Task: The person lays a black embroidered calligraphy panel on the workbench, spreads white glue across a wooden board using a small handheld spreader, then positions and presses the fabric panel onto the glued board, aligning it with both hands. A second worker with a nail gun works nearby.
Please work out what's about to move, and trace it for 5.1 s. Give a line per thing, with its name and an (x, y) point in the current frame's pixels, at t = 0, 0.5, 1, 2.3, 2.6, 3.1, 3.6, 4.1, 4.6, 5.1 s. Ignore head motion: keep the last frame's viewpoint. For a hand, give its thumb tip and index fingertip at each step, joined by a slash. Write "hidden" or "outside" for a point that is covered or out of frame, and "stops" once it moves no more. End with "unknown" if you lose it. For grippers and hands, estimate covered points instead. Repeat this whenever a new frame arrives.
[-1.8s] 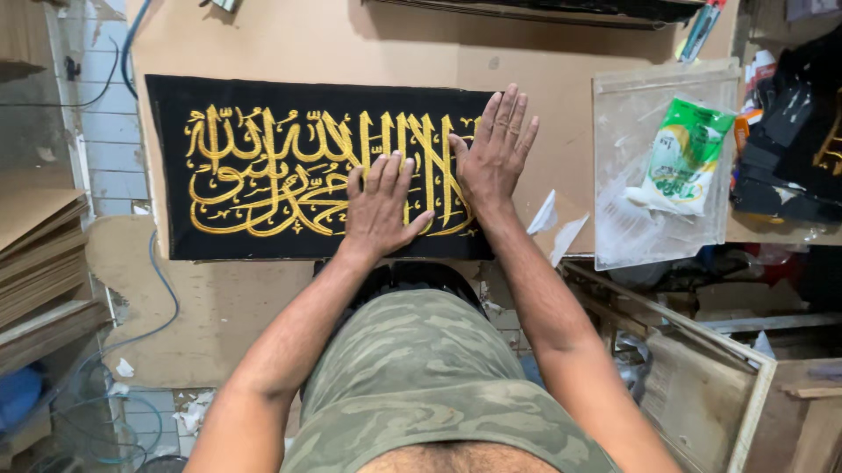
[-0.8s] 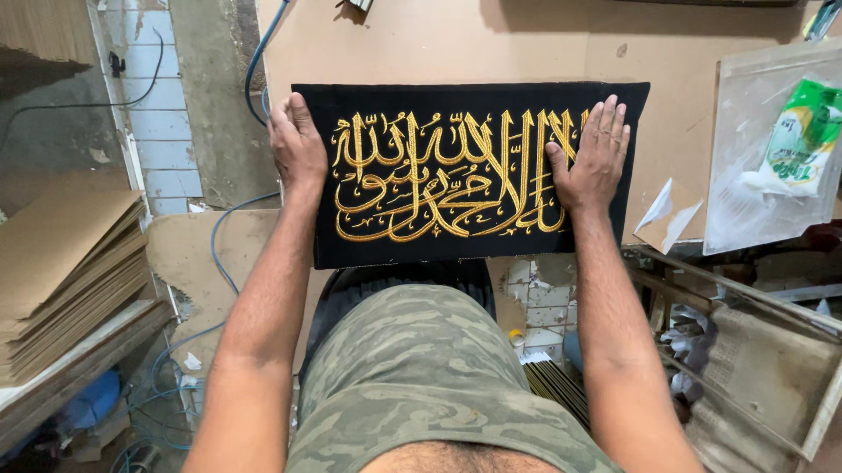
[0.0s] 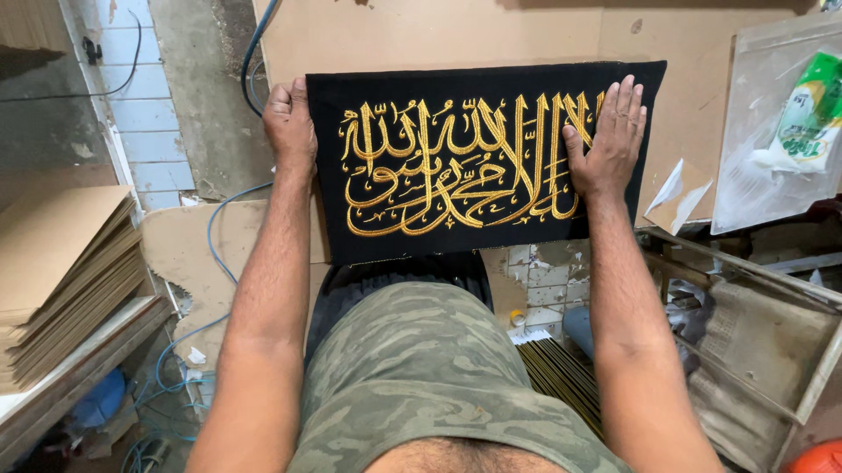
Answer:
black panel with gold calligraphy: (479, 163) (475, 159) (471, 162) (449, 166) (455, 168) (480, 172) (500, 170) (544, 167) (563, 165) (547, 182)
left hand: (297, 68)/(306, 92) (297, 61)/(298, 94) (299, 62)/(304, 92) (306, 214)/(314, 237) (307, 213)/(316, 225) (312, 215)/(320, 239) (334, 213)/(318, 214) (450, 138)/(396, 85) (469, 132)/(408, 80) (444, 144)/(395, 101)
right hand: (564, 119)/(617, 77) (377, 142)/(443, 63) (537, 99)/(612, 57) (295, 198)/(290, 117) (297, 207)/(294, 122) (354, 253)/(377, 173) (609, 181)/(677, 174) (614, 110)/(683, 51) (684, 100)/(759, 56) (650, 245)/(721, 215)

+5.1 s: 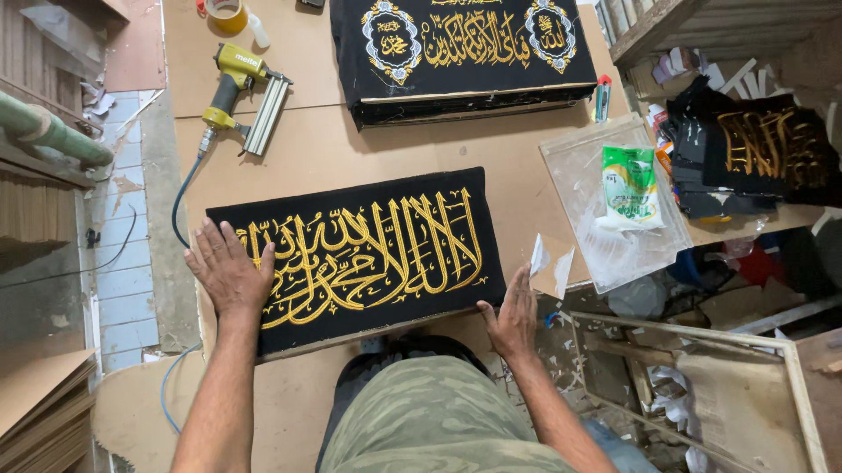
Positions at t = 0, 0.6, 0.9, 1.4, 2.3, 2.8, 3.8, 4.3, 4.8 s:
black panel with gold calligraphy: (360, 260) (360, 266) (352, 286) (335, 279) (320, 275) (318, 257) (419, 53) (420, 75) (420, 75)
small square glue spreader: (551, 267) (551, 267) (551, 267) (551, 267) (553, 282) (597, 254) (660, 285) (646, 233) (603, 223)
left hand: (273, 243)/(224, 216) (341, 342)/(347, 306) (374, 381)/(356, 339) (390, 364)/(384, 356) (402, 336)/(399, 331) (420, 280)/(414, 288) (506, 42)/(497, 61) (477, 138)/(474, 146) (391, 275)/(372, 281)
right hand: (477, 303)/(522, 268) (438, 328)/(446, 294) (480, 351)/(496, 318) (582, 287)/(599, 297) (590, 303)/(582, 299) (622, 279)/(616, 266) (670, 289)/(678, 275) (669, 235)/(674, 229) (632, 232)/(636, 214)

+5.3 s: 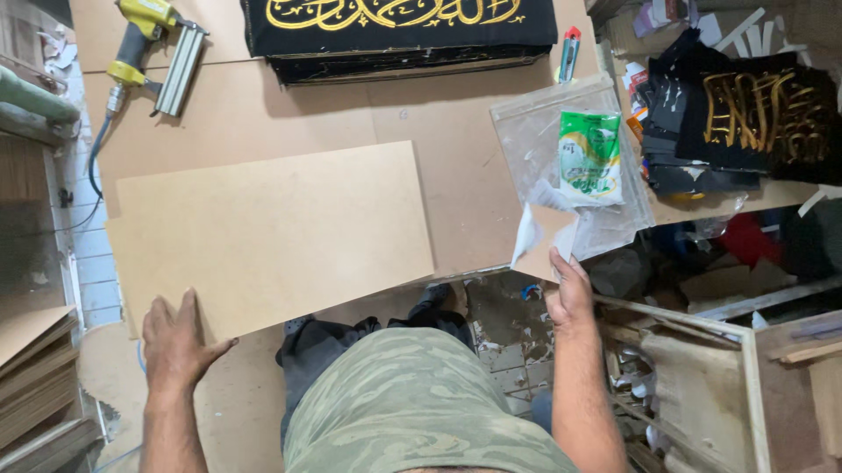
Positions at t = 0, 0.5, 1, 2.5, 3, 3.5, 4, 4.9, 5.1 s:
small square glue spreader: (543, 242) (329, 320) (199, 315) (184, 369) (298, 376) (213, 400) (154, 394) (300, 386) (375, 402)
rectangular wooden board: (276, 236) (299, 232) (310, 230) (302, 233) (253, 196) (282, 199) (285, 192) (283, 213) (311, 275)
left hand: (238, 341)/(185, 285) (133, 280)/(115, 242) (135, 280)/(115, 228) (124, 298)/(102, 262) (147, 347)/(135, 361) (164, 309)/(152, 255) (163, 309)/(151, 257) (191, 337)/(175, 292) (199, 382)/(192, 333)
right hand: (555, 251)/(548, 241) (326, 347)/(336, 325) (227, 337)/(209, 320) (193, 391)/(195, 376) (294, 398)/(304, 383) (233, 419)/(210, 400) (183, 417)/(164, 397) (298, 409)/(309, 391) (374, 422)/(385, 407)

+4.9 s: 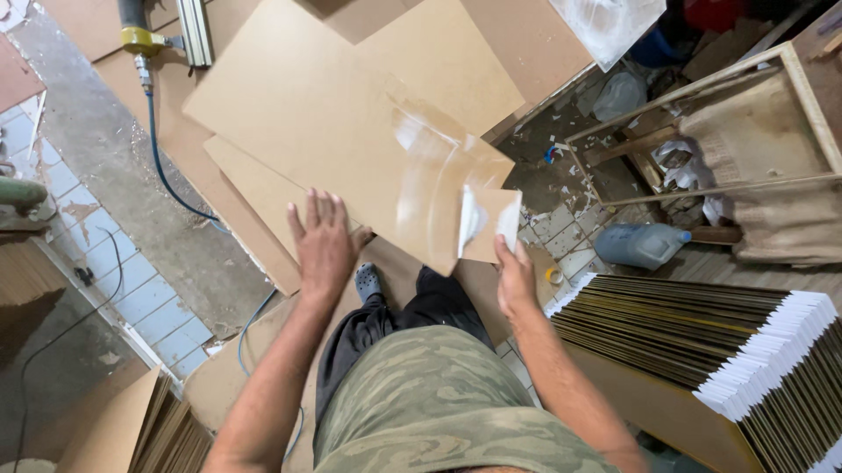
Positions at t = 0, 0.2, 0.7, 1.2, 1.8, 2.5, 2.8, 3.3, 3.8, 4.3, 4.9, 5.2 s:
small square glue spreader: (488, 223) (552, 211) (532, 83) (517, 70) (491, 116) (424, 93) (341, 150) (392, 67) (367, 160) (364, 220) (585, 103) (625, 63)
rectangular wooden board: (349, 131) (415, 165) (372, 120) (374, 112) (376, 114) (359, 127) (355, 128) (355, 127) (355, 128) (361, 124) (371, 96) (364, 14)
left hand: (372, 230)/(338, 194) (409, 253)/(385, 209) (343, 247)/(300, 215) (345, 240)/(287, 212) (339, 244)/(268, 219) (242, 199)/(236, 200) (243, 200)/(239, 202) (244, 198)/(240, 201) (244, 199)/(241, 204) (248, 199)/(245, 204) (281, 138)/(260, 122) (392, 175)/(394, 180)
right hand: (499, 239)/(493, 229) (562, 226)/(558, 217) (549, 88)/(539, 85) (535, 73)/(528, 75) (516, 133)/(505, 113) (437, 105)/(439, 115) (361, 159)/(368, 175) (399, 73)/(401, 74) (383, 172)/(386, 172) (386, 228)/(381, 221) (602, 121)/(596, 108) (643, 78)/(635, 68)

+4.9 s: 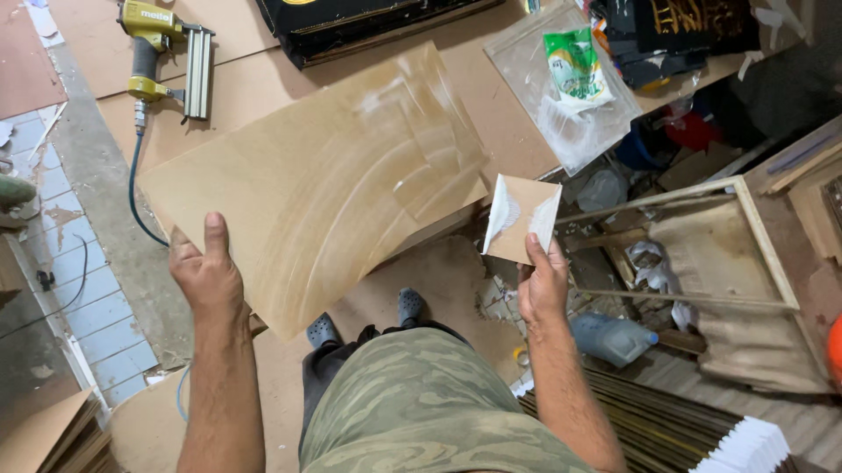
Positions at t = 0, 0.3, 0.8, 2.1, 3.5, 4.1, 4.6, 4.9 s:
small square glue spreader: (521, 219) (562, 189) (514, 202) (364, 244) (526, 179) (465, 159) (448, 199) (460, 168)
rectangular wooden board: (322, 184) (337, 110) (352, 141) (340, 156) (390, 182) (336, 191) stops
left hand: (216, 216)/(202, 198) (338, 252)/(343, 255) (363, 253)/(354, 244) (310, 240)/(307, 210) (323, 285)/(275, 245) (280, 301)/(227, 285) (280, 303)/(241, 300) (280, 304)/(243, 298)
right hand: (533, 239)/(531, 224) (576, 206)/(571, 195) (526, 221)/(522, 211) (390, 263)/(381, 246) (537, 189)/(533, 183) (483, 164)/(476, 165) (470, 206)/(457, 201) (479, 188)/(471, 177)

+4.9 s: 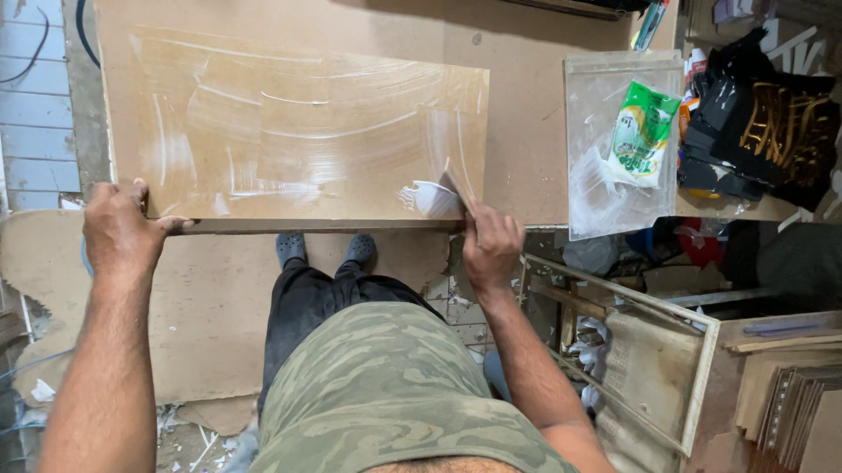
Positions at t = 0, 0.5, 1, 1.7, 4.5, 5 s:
small square glue spreader: (458, 188) (359, 204) (323, 214) (558, 203) (596, 204) (596, 204)
rectangular wooden board: (312, 134) (305, 133) (305, 132) (327, 135) (530, 137) (530, 137)
loose black embroidered cloth: (789, 125) (789, 125) (789, 125) (789, 125) outside outside
left hand: (190, 228)/(146, 202) (186, 226)/(139, 189) (181, 223)/(133, 185) (180, 231)/(137, 218) unknown
right hand: (466, 221)/(464, 204) (380, 220)/(374, 211) (350, 227)/(347, 227) (553, 210)/(557, 200) (839, 143)/(840, 145) (777, 161)/(777, 153)

